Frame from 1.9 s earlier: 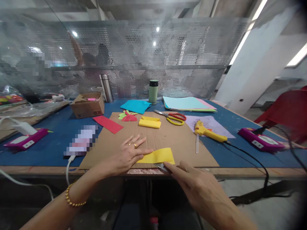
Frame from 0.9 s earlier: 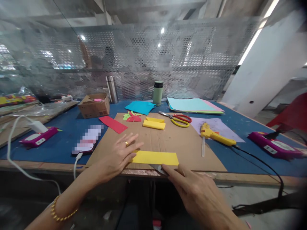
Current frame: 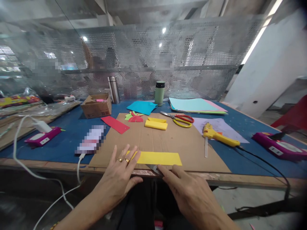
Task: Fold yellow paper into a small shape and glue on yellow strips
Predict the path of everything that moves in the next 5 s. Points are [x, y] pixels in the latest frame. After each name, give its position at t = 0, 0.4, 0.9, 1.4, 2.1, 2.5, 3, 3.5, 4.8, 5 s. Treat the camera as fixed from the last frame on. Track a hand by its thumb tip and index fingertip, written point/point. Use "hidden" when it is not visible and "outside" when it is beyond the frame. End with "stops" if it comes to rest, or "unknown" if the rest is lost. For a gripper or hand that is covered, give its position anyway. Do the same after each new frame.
folded yellow paper strip: [157, 158] [171, 156] [171, 158] [170, 158] [169, 158] [169, 158] [168, 158] [168, 158] [175, 159] [171, 160]
small metal knife: [157, 170] [173, 170] [175, 170] [173, 171] [165, 171] [161, 171] [159, 172] [155, 170] [184, 125] [181, 127]
left hand: [142, 177]/[142, 152] [151, 180]/[154, 154] [153, 159]/[162, 154] [152, 156]/[162, 153] [146, 155]/[161, 154] [144, 155]/[162, 154] [150, 158]/[161, 154] [147, 156]/[162, 154] [162, 168]/[166, 156] [162, 168]/[166, 159]
right hand: [170, 176]/[158, 166] [186, 176]/[172, 165] [191, 177]/[174, 166] [188, 178]/[172, 168] [179, 175]/[164, 167] [175, 176]/[161, 168] [173, 176]/[158, 168] [169, 175]/[155, 167] [183, 127]/[186, 129] unknown

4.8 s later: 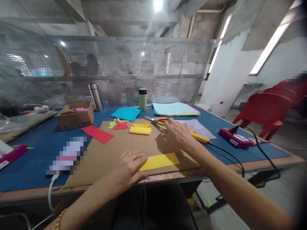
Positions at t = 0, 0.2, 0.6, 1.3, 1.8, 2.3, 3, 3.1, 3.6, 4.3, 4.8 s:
folded yellow paper strip: [158, 162] [155, 163] [154, 160] [135, 128] [148, 111] [145, 126] [148, 151] [148, 151] [145, 153] stops
flat yellow paper strip: hidden hidden hidden [126, 140] [102, 108] [100, 135] stops
left hand: [147, 173]/[150, 160] [146, 172]/[149, 163] [143, 162]/[145, 163] [133, 132]/[131, 134] [100, 122]/[104, 125] [131, 135]/[133, 136] [133, 154]/[136, 155] [132, 155]/[135, 156] [129, 152]/[128, 158] [129, 150]/[127, 155] [129, 151]/[127, 154]

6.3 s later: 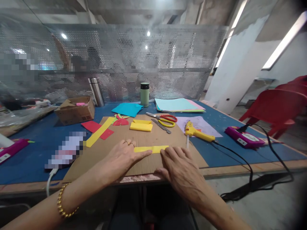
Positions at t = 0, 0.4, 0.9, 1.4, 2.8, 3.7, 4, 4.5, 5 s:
folded yellow paper strip: [150, 149] [148, 149] [140, 150] [144, 149] [139, 149] [141, 148] [140, 148] [141, 149] [141, 140]
left hand: [135, 159]/[152, 151] [140, 161]/[151, 151] [110, 156]/[117, 150] [140, 163]/[140, 152] [122, 152]/[124, 156] [129, 146]/[129, 148] [128, 146]/[129, 148] [127, 147]/[128, 150] [125, 141]/[128, 145]
right hand: [157, 169]/[163, 160] [152, 166]/[154, 154] [141, 171]/[141, 154] [139, 172]/[140, 155] [151, 152]/[152, 156] [152, 144]/[153, 146] [154, 143]/[155, 146] [157, 144]/[157, 146] [157, 136]/[156, 138]

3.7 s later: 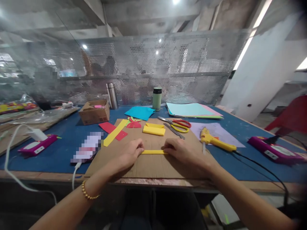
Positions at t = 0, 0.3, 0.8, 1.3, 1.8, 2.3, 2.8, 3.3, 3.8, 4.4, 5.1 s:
folded yellow paper strip: [154, 152] [153, 152] [155, 153] [154, 143] [156, 139] [156, 140] [153, 138] [154, 138] [145, 138] [154, 144] [151, 150]
left hand: [142, 149]/[142, 151] [141, 149]/[142, 151] [141, 149]/[142, 153] [140, 144]/[142, 148] [152, 138]/[150, 144] [157, 140]/[158, 146] [153, 139]/[152, 142] [155, 138]/[153, 145] [151, 137]/[148, 144] [149, 141]/[148, 147] [140, 155]/[146, 150]
right hand: [166, 149]/[166, 151] [168, 148]/[168, 151] [171, 149]/[170, 152] [170, 141]/[170, 144] [169, 138]/[166, 140] [166, 139]/[164, 142] [166, 138]/[166, 144] [162, 137]/[166, 142] [170, 128]/[170, 133] [165, 142]/[166, 147] [168, 156]/[158, 150]

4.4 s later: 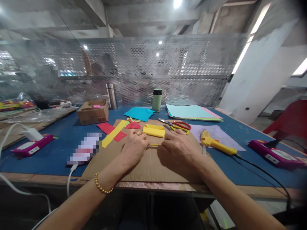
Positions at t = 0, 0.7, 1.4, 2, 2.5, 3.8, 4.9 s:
folded yellow paper strip: [153, 146] [151, 153] [143, 153] [144, 152] [145, 152] [145, 152] [151, 153]
left hand: [148, 143]/[147, 149] [138, 158]/[145, 152] [122, 155]/[128, 146] [130, 149]/[131, 153] [128, 149]/[130, 154] [127, 153]/[133, 149] [135, 158]/[146, 151]
right hand: [165, 144]/[166, 150] [168, 159]/[157, 152] [168, 158]/[156, 152] [167, 158]/[155, 152] [165, 159]/[156, 155] [163, 158]/[158, 157] [157, 168]/[153, 151]

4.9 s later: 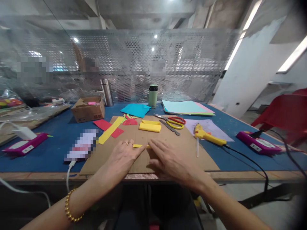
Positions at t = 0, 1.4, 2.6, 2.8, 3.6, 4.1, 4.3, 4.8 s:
folded yellow paper strip: [148, 147] [151, 126] [161, 125] [159, 124] [148, 129] [149, 130] stops
yellow hot glue gun: [206, 135] [206, 135] [206, 135] [204, 133] [191, 113] [175, 113] stops
left hand: [133, 152]/[143, 145] [147, 129]/[144, 133] [163, 130]/[157, 133] [163, 129]/[158, 133] [151, 125]/[152, 124] [153, 128]/[154, 127] stops
right hand: [154, 160]/[150, 145] [158, 129]/[157, 133] [183, 119]/[179, 121] [204, 132]/[203, 129] [191, 121]/[191, 126] [173, 118]/[174, 127] [174, 118]/[175, 127] [174, 119]/[178, 128]

